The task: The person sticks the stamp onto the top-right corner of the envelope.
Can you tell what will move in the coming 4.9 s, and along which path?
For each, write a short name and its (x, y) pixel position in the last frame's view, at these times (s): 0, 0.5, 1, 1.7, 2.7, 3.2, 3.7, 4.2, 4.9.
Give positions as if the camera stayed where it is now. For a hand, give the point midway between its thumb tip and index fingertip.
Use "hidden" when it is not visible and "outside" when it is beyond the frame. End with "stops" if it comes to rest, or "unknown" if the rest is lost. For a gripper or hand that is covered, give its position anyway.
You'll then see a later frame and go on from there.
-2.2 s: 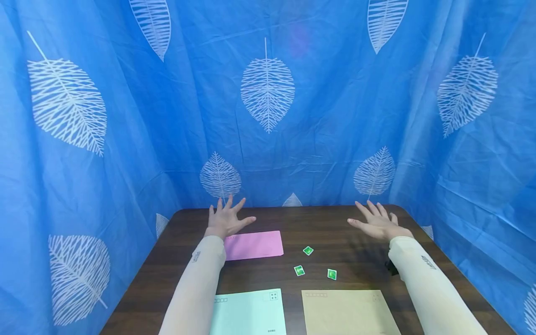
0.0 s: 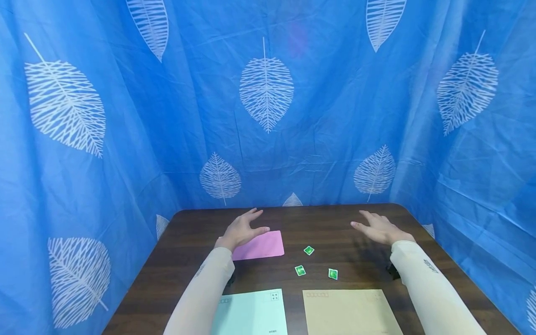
left hand: (267, 220) (269, 225) (275, 230) (279, 235) (287, 240) (290, 242) (292, 245) (295, 248) (303, 251)
right hand: (359, 218) (360, 220) (361, 223) (360, 227) (357, 229) (355, 231) (354, 234) (352, 235) (350, 239)

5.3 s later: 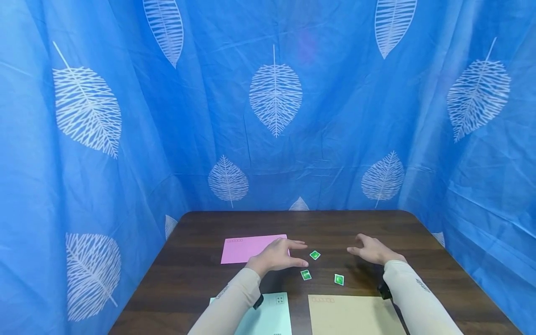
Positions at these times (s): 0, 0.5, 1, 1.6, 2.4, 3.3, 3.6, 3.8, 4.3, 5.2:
left hand: (311, 258) (312, 262) (316, 268) (318, 274) (319, 282) (321, 289) (321, 288) (321, 289) (320, 292) (321, 302)
right hand: (355, 245) (353, 248) (353, 250) (352, 254) (348, 260) (348, 268) (347, 269) (347, 270) (346, 271) (346, 278)

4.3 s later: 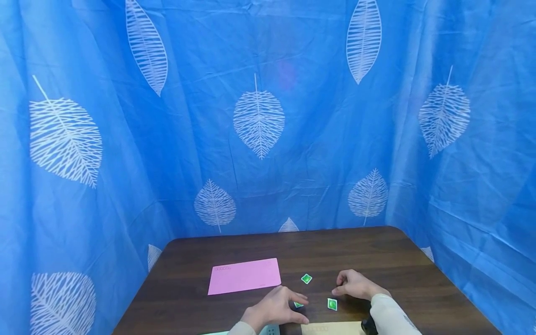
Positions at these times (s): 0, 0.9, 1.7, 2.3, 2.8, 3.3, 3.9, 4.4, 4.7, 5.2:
left hand: (312, 316) (314, 328) outside outside stops
right hand: (338, 291) (338, 299) stops

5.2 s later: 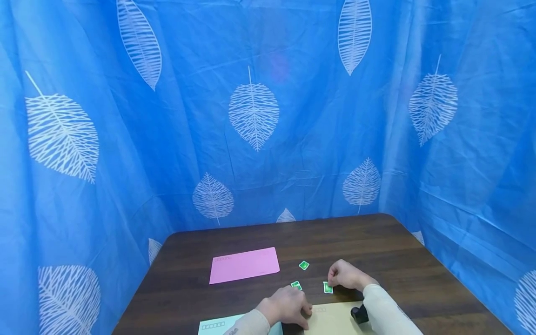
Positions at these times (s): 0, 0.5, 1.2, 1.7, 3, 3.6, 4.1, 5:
green postage stamp: (328, 288) (329, 287) (331, 289) (334, 291) (343, 293) (345, 295) (348, 296) (352, 297)
right hand: (332, 286) (333, 286) (336, 288) (338, 289) (347, 291) (350, 293) (351, 295) (357, 296)

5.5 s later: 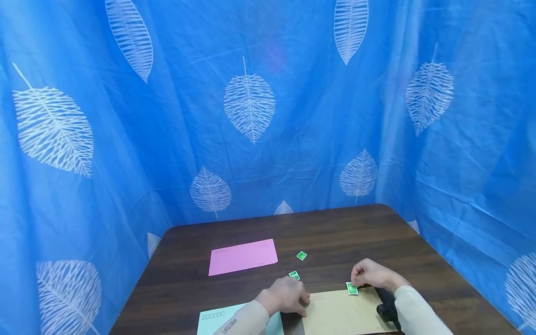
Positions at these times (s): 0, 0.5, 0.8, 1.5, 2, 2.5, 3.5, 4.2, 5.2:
green postage stamp: (352, 288) (357, 290) stops
right hand: (356, 287) (362, 288) (362, 289) (364, 290) (364, 291) (364, 292) (365, 286) (370, 295) (363, 304)

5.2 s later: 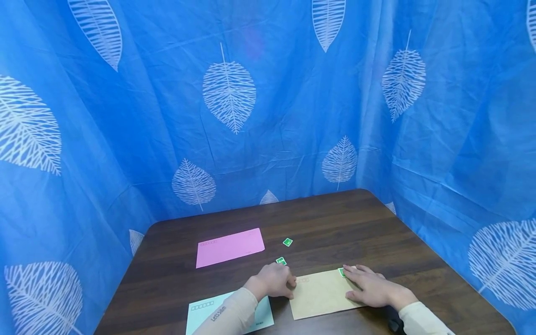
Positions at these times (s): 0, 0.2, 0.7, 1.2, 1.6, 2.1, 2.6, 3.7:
right hand: (346, 285) (345, 283) (343, 275) (335, 266) (329, 261) (325, 258) (319, 256) (305, 256)

